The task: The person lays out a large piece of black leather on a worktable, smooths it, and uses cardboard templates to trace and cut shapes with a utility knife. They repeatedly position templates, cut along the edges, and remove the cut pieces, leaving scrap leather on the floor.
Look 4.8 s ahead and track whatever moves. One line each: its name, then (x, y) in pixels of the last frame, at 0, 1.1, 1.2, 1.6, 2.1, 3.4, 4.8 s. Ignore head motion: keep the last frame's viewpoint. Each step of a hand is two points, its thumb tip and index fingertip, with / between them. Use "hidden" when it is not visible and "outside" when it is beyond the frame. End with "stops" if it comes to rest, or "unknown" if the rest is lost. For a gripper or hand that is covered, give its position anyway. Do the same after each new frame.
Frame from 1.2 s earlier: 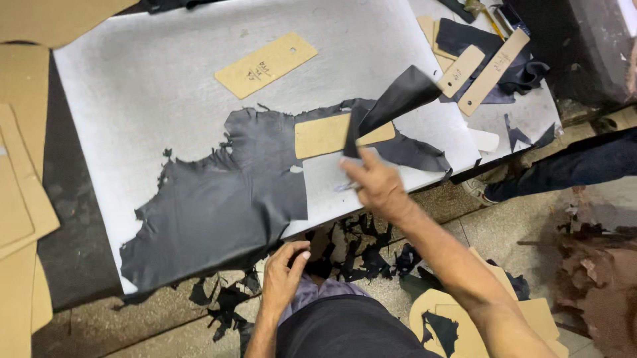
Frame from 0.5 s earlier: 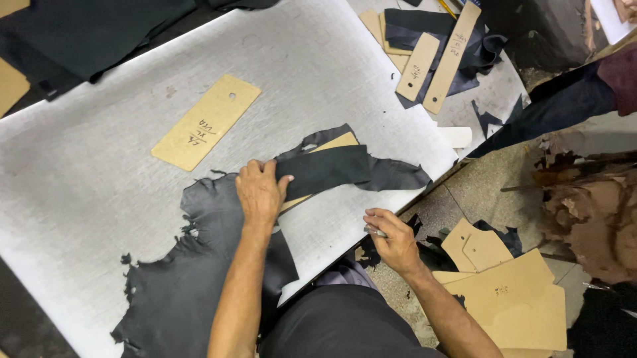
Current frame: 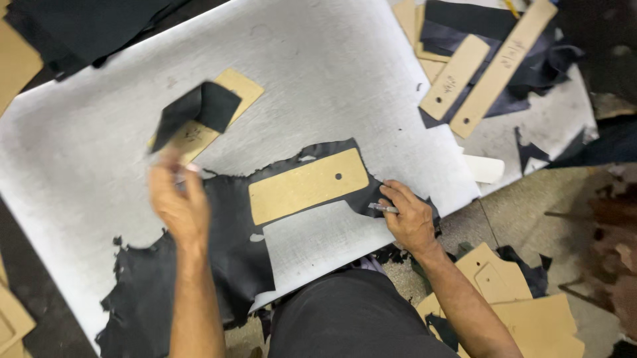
rectangular cardboard template with a hole: (309, 186) (309, 186) (309, 186) (309, 186) (309, 186) (309, 186) (327, 194)
slim metal utility knife: (384, 208) (391, 172) (351, 163) (265, 185) (388, 149) (274, 210) (382, 209)
left hand: (190, 168)/(176, 153) (308, 235)/(298, 221) (343, 240)/(326, 216) (347, 231)/(323, 205) (333, 227)/(312, 199) (317, 178)/(324, 175) (286, 226)/(302, 184)
right hand: (385, 201)/(383, 186) (390, 179)/(384, 160) (367, 171)/(355, 157) (285, 190)/(267, 179) (409, 155)/(395, 145) (269, 211)/(272, 204) (373, 206)/(382, 176)

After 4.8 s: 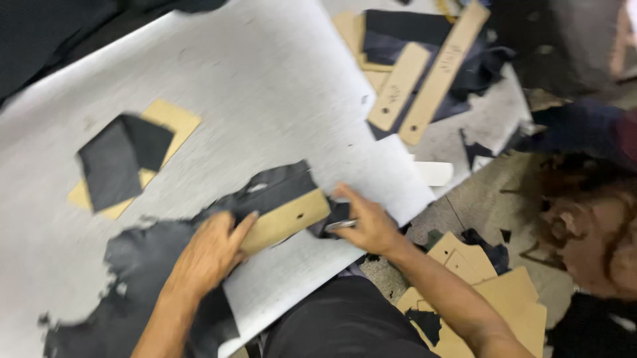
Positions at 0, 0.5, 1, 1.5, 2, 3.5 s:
black leather strip: (121, 156) (172, 172) (222, 188) (271, 204) (274, 199) (197, 17)
rectangular cardboard template with a hole: (282, 222) (530, 206) (498, 340) hidden hidden hidden
slim metal utility knife: (341, 226) (531, 273) (455, 313) (370, 232) (305, 195) (283, 7)
right hand: (332, 224)/(337, 193) (516, 251)/(516, 251) (453, 294)/(455, 287) (361, 223)/(352, 214) (315, 202)/(305, 185) (259, 22)/(264, 10)

